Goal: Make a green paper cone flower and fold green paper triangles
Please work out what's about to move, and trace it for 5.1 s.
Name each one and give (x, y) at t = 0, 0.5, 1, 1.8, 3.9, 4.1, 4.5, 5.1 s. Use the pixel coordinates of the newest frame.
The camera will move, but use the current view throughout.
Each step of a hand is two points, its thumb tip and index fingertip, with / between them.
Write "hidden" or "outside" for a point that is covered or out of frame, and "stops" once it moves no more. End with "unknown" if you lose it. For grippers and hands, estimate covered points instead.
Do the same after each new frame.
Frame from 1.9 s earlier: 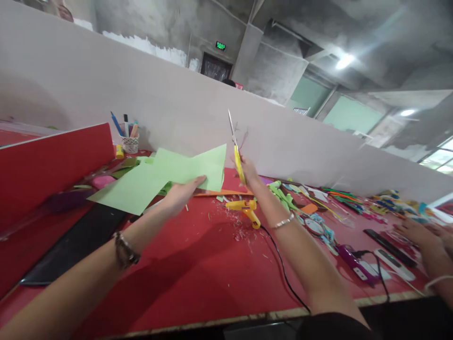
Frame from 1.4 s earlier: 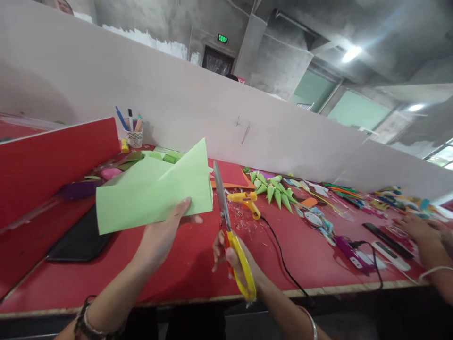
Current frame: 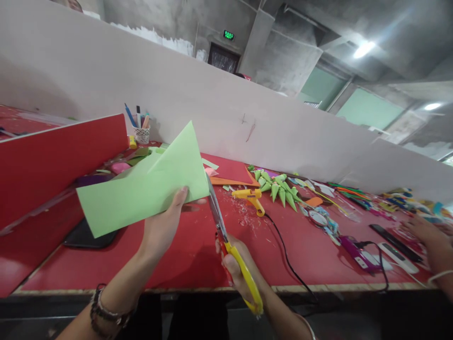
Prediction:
light green folded paper sheet: (154, 185) (157, 186) (160, 185) (172, 184) hidden (142, 238) (164, 234) (199, 233)
yellow and red handled scissors: (228, 246) (228, 245) (228, 243) (233, 239) (226, 160) (236, 172) stops
right hand: (224, 255)/(219, 256) (226, 250)/(223, 261) (223, 257)/(217, 254) (232, 242)/(227, 255) (226, 162)/(229, 158) (236, 153)/(236, 152) (209, 183)/(203, 176) (218, 228)/(220, 212)

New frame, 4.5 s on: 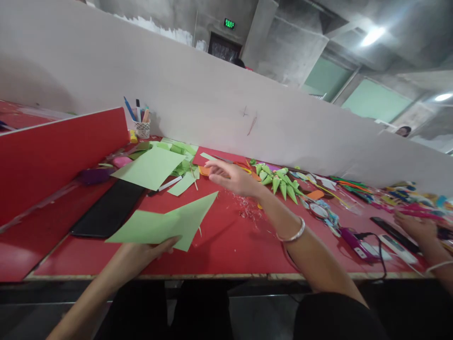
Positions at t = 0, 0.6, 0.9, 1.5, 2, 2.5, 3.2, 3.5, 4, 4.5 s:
light green folded paper sheet: (166, 225) (201, 223) (193, 261) (210, 251) (186, 243) (203, 223) (214, 232) (215, 234) (211, 238) (216, 240)
left hand: (176, 237)/(170, 239) (191, 210)/(180, 225) (206, 225)/(192, 236) (205, 223)/(190, 236) (184, 223)/(171, 233) (188, 229)/(189, 227) (185, 215)/(188, 216) (192, 221)/(204, 220) (198, 223)/(206, 213) (207, 231)/(211, 216)
right hand: (210, 175)/(204, 168) (220, 219)/(221, 203) (218, 219)/(215, 222) (217, 222)/(216, 228) (246, 210)/(243, 215) (228, 217)/(224, 213) (230, 211)/(240, 220) (227, 209)/(228, 205) (225, 221)/(223, 217) (228, 225)/(231, 214)

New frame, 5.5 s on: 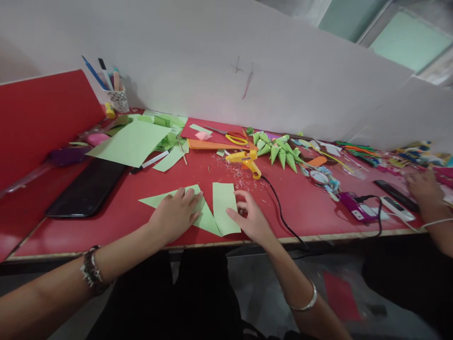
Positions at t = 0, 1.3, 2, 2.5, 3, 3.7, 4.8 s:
light green folded paper sheet: (191, 205) (188, 203) (193, 210) (190, 211) (191, 210) (182, 175) (203, 217)
light green rectangular paper strip: (225, 208) (238, 208) (215, 133) (172, 110) (170, 112) (175, 118) (175, 118)
left hand: (197, 211)/(201, 193) (193, 210)/(200, 195) (191, 214)/(197, 195) (173, 209)/(172, 185) (175, 212)/(173, 191) (166, 198)/(180, 186) (170, 213)/(186, 212)
right hand: (229, 210)/(232, 197) (263, 217)/(250, 218) (227, 151)/(221, 138) (181, 125)/(177, 118) (172, 115)/(171, 114) (193, 192)/(180, 174) (235, 210)/(229, 210)

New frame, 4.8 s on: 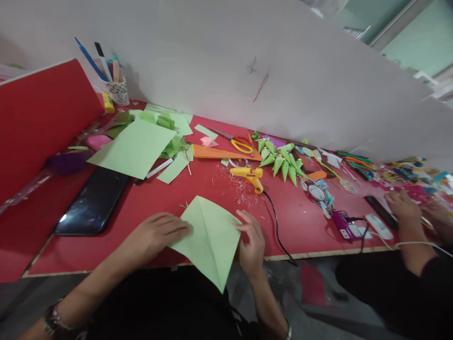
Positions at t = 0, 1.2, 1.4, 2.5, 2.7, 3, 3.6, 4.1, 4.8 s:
light green folded paper sheet: (207, 237) (190, 213) (189, 212) (190, 210) (186, 203) (188, 204) (191, 206) (190, 205) (187, 206)
left hand: (177, 234)/(192, 230) (161, 225)/(163, 222) (164, 218)/(162, 220) (157, 212)/(168, 204) (191, 226)/(200, 210) (197, 249)/(208, 218) (186, 255)/(201, 221) (168, 218)/(174, 196) (162, 223)/(163, 223)
right hand: (237, 230)/(232, 231) (210, 222)/(211, 229) (209, 217)/(213, 225) (210, 212)/(213, 217) (209, 211)/(212, 216) (209, 211)/(212, 216) (210, 211)/(212, 216) (214, 215)/(209, 212) (210, 211)/(212, 219)

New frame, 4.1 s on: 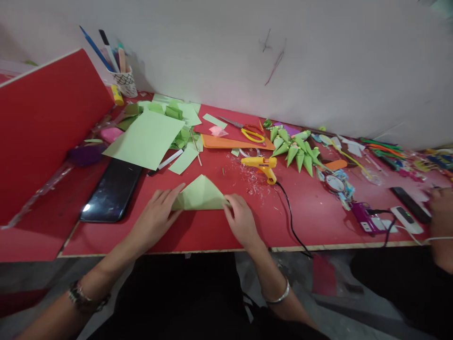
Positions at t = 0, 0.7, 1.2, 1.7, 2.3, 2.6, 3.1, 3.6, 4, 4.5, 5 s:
left hand: (181, 207)/(185, 186) (175, 212)/(176, 212) (173, 205)/(166, 213) (171, 204)/(160, 215) (168, 210)/(179, 202) (211, 224)/(216, 202) (189, 248)/(196, 209) (181, 254)/(186, 212) (181, 250)/(185, 211) (157, 249)/(159, 217) (176, 213)/(174, 189)
right hand: (226, 205)/(220, 202) (221, 201)/(223, 208) (219, 195)/(222, 200) (219, 194)/(222, 198) (218, 193)/(222, 196) (218, 193)/(222, 196) (219, 193)/(222, 196) (189, 231)/(185, 212) (224, 221)/(219, 207) (242, 217)/(238, 206) (216, 207)/(216, 186)

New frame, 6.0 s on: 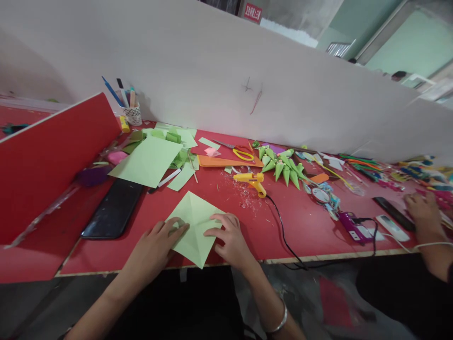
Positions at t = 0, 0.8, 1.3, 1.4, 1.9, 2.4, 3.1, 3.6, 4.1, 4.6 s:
light green folded paper sheet: (195, 228) (199, 219) (201, 237) (202, 229) (199, 208) (196, 202) (201, 214) (196, 211) (197, 214) (193, 220)
left hand: (165, 241)/(189, 225) (165, 244)/(179, 220) (174, 229)/(178, 225) (175, 226)/(178, 227) (176, 216)/(166, 202) (192, 215)/(190, 226) (196, 225)/(200, 215) (195, 222)/(197, 215) (193, 220)/(197, 211) (181, 213)/(192, 215)
right hand: (218, 239)/(203, 235) (218, 236)/(213, 231) (224, 233)/(223, 230) (226, 229)/(225, 224) (223, 215)/(230, 214) (219, 213)/(217, 208) (197, 225)/(195, 220) (198, 224)/(198, 224) (195, 226)/(193, 219) (203, 224)/(199, 221)

